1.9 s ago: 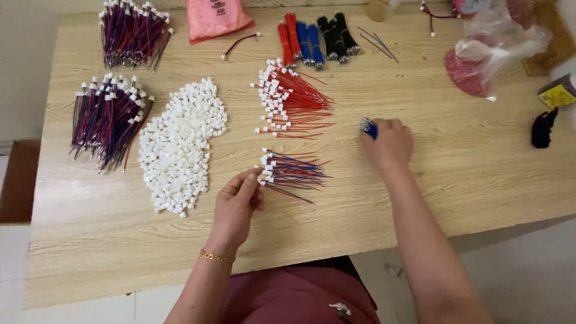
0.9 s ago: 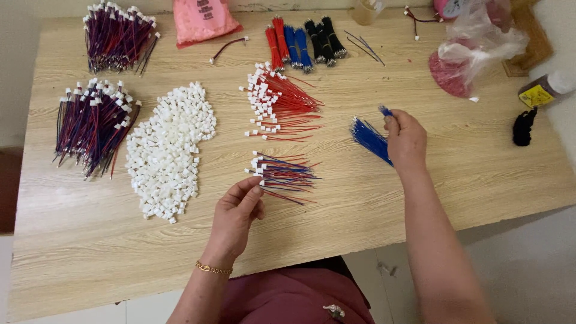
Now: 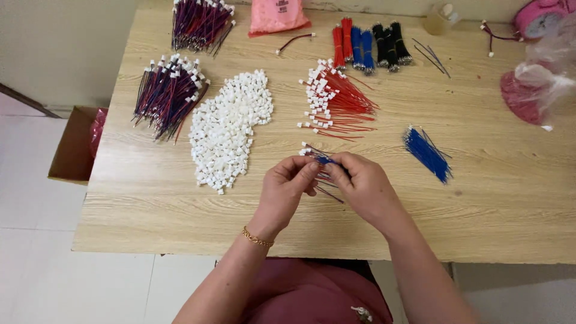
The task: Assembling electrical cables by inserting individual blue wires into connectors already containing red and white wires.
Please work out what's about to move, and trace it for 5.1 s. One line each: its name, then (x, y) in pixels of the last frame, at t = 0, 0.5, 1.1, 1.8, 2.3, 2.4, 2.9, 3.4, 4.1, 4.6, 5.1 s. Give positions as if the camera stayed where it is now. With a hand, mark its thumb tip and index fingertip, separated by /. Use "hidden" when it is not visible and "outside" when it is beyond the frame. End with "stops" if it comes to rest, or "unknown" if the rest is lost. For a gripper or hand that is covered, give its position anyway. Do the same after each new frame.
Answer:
small bunch of blue wires: (329, 162) (338, 167) (338, 174) (331, 174) (328, 173) (328, 173) (379, 135) (344, 136) (347, 159) (342, 168) (341, 167)
red wire with white connector: hidden hidden hidden hidden hidden hidden (341, 134) (332, 127) (336, 152) (323, 162) (323, 169)
left hand: (315, 166)/(316, 163) (309, 167)/(312, 166) (307, 173)/(311, 160) (307, 176)/(311, 165) (310, 176)/(314, 168) (311, 175)/(314, 168) (309, 152)/(310, 146) (321, 131)/(320, 129) (326, 157)/(328, 154) (313, 158)/(315, 151) (310, 162)/(318, 159)
right hand: (329, 165)/(324, 162) (322, 169)/(323, 163) (323, 176)/(327, 171) (320, 176)/(326, 173) (320, 176)/(323, 171) (319, 176)/(323, 170) (377, 139)/(367, 142) (343, 141)/(340, 137) (334, 161)/(333, 156) (332, 168)/(333, 164) (332, 169)/(336, 167)

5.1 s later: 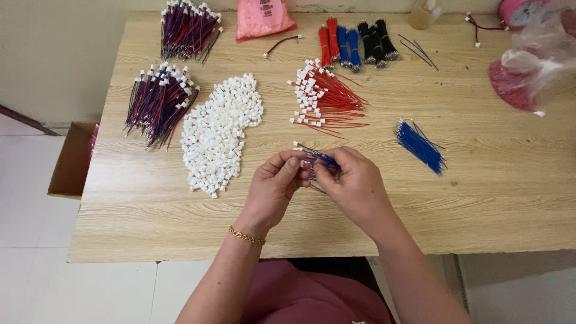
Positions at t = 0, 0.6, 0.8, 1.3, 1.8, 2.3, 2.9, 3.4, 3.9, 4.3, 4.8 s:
small bunch of blue wires: (327, 161) (330, 160) (329, 159) (328, 146) (357, 127) (349, 135) (344, 152) (341, 161) (334, 159) (327, 161) (365, 127)
red wire with white connector: (307, 163) (312, 162) (314, 160) (314, 150) hidden hidden hidden hidden hidden hidden hidden
red wire with white connector: hidden hidden hidden hidden (332, 128) (330, 128) (328, 151) (316, 160) (313, 161) (311, 158) hidden
left hand: (297, 158)/(305, 155) (301, 159)/(308, 154) (303, 159)/(308, 154) (304, 154)/(308, 149) (325, 124)/(324, 118) (324, 124)/(327, 117) (322, 151)/(324, 148) (305, 154)/(316, 153) (305, 153)/(315, 157) (307, 155)/(314, 159) (295, 136)/(293, 129)
right hand: (318, 164)/(321, 161) (319, 164)/(323, 163) (321, 162)/(324, 161) (326, 151)/(324, 158) (356, 130)/(351, 134) (344, 133)/(343, 134) (333, 154)/(333, 149) (330, 163)/(332, 159) (323, 163)/(327, 161) (315, 162)/(318, 159) (363, 128)/(353, 131)

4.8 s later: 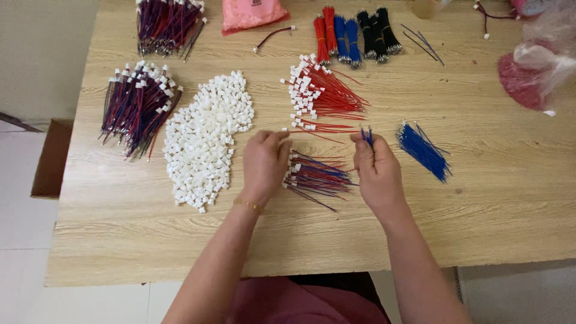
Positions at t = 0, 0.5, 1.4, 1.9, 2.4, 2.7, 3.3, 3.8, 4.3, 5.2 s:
small bunch of blue wires: (367, 138) (343, 145) (339, 170) (334, 176) (330, 177) (329, 175) (324, 172) (321, 176) (352, 139) (327, 174)
red wire with white connector: (313, 134) (311, 126) (314, 170) (305, 173) (306, 178) (307, 176) (308, 173) (307, 174) hidden hidden
red wire with white connector: hidden hidden (312, 131) (312, 131) (312, 131) (312, 131) (312, 131) (312, 131) (312, 131) (311, 175)
left hand: (289, 143)/(287, 134) (299, 125)/(295, 120) (308, 170)/(312, 164) (294, 164)/(304, 163) (297, 169)/(306, 168) (299, 169)/(307, 168) (299, 166)/(307, 168) (303, 167)/(308, 171) (290, 133)/(285, 124) (307, 174)/(308, 167)
right hand: (365, 139)/(353, 141) (333, 149)/(330, 148) (321, 175)/(322, 168) (320, 178)/(322, 175) (318, 181)/(321, 178) (320, 179)/(324, 179) (317, 178)/(326, 174) (313, 179)/(318, 175) (346, 145)/(342, 144) (316, 178)/(317, 175)

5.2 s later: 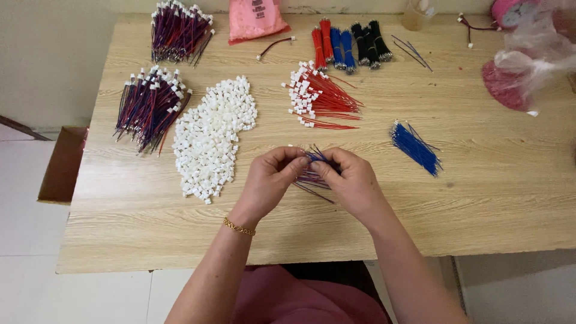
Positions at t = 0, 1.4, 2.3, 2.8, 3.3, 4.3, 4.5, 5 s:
small bunch of blue wires: (324, 159) (321, 162) (347, 131) (342, 129) (330, 145) (334, 160) (335, 159) (330, 163)
red wire with white connector: hidden hidden (327, 120) (329, 121) (321, 141) (316, 160) (316, 160) (307, 160)
left hand: (306, 160)/(307, 154) (296, 161)/(302, 156) (295, 149)/(298, 145) (316, 126)/(313, 121) (315, 145)/(315, 138) (309, 161)/(312, 157) (308, 161)/(312, 154) (301, 163)/(303, 149)
right hand: (314, 163)/(315, 161) (311, 165)/(316, 161) (341, 134)/(335, 138) (340, 133)/(339, 138) (325, 148)/(326, 149) (319, 163)/(318, 164) (319, 162)/(320, 161) (321, 165)/(323, 161)

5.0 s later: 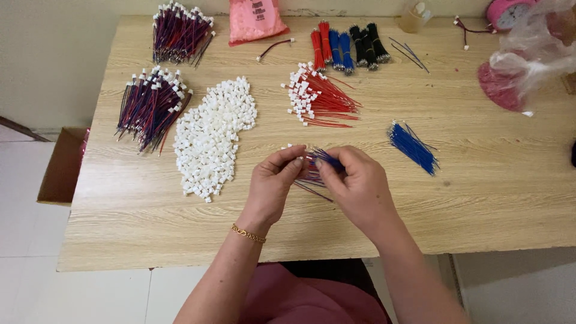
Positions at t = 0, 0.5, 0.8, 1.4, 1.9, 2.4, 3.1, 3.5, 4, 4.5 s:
small bunch of blue wires: (329, 160) (322, 162) (323, 162) (320, 163) (322, 149) (341, 128) (338, 153) (332, 159) (328, 160) (324, 159)
red wire with white connector: hidden hidden hidden hidden (328, 122) (324, 125) (322, 148) (310, 160) stops
left hand: (301, 162)/(302, 148) (297, 157)/(305, 154) (297, 156)/(305, 159) (306, 157)/(312, 160) (300, 134)/(298, 130) (312, 128)/(308, 121) (318, 150)/(317, 144) (301, 149)/(312, 154) stops
right hand: (320, 163)/(322, 159) (316, 166)/(316, 160) (316, 164)/(320, 159) (313, 164)/(319, 162) (318, 152)/(321, 156) (339, 132)/(338, 137) (328, 156)/(327, 152) (317, 166)/(320, 163) stops

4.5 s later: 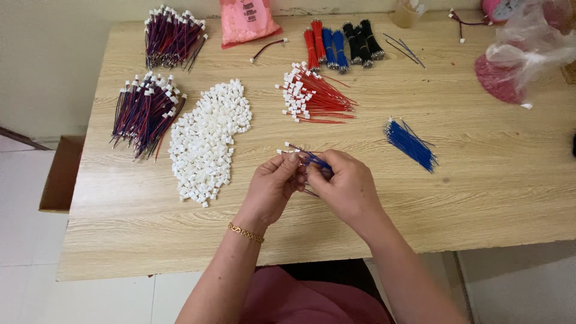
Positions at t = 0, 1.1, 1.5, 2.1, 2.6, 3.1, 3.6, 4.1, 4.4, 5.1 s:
small bunch of blue wires: (318, 161) (336, 133) (325, 138) (317, 155) (333, 161) (324, 167) (321, 166) (316, 166) (315, 162) (322, 131)
red wire with white connector: hidden (320, 116) (318, 115) (307, 150) (311, 164) (304, 167) (302, 166) (304, 163) (304, 158) hidden
left hand: (295, 154)/(304, 159) (293, 133)/(291, 128) (302, 125)/(300, 119) (310, 157)/(309, 152) (303, 163)/(304, 158) (296, 159)/(304, 159) (294, 157)/(304, 158) (300, 160)/(306, 160) (301, 160)/(305, 161) (299, 120)/(295, 116)
right hand: (310, 167)/(314, 168) (330, 136)/(328, 141) (330, 144)/(327, 141) (319, 158)/(317, 155) (321, 168)/(323, 163) (314, 169)/(314, 164) (312, 167)/(315, 167) (309, 168)/(313, 167) (305, 163)/(309, 162) (326, 136)/(325, 137)

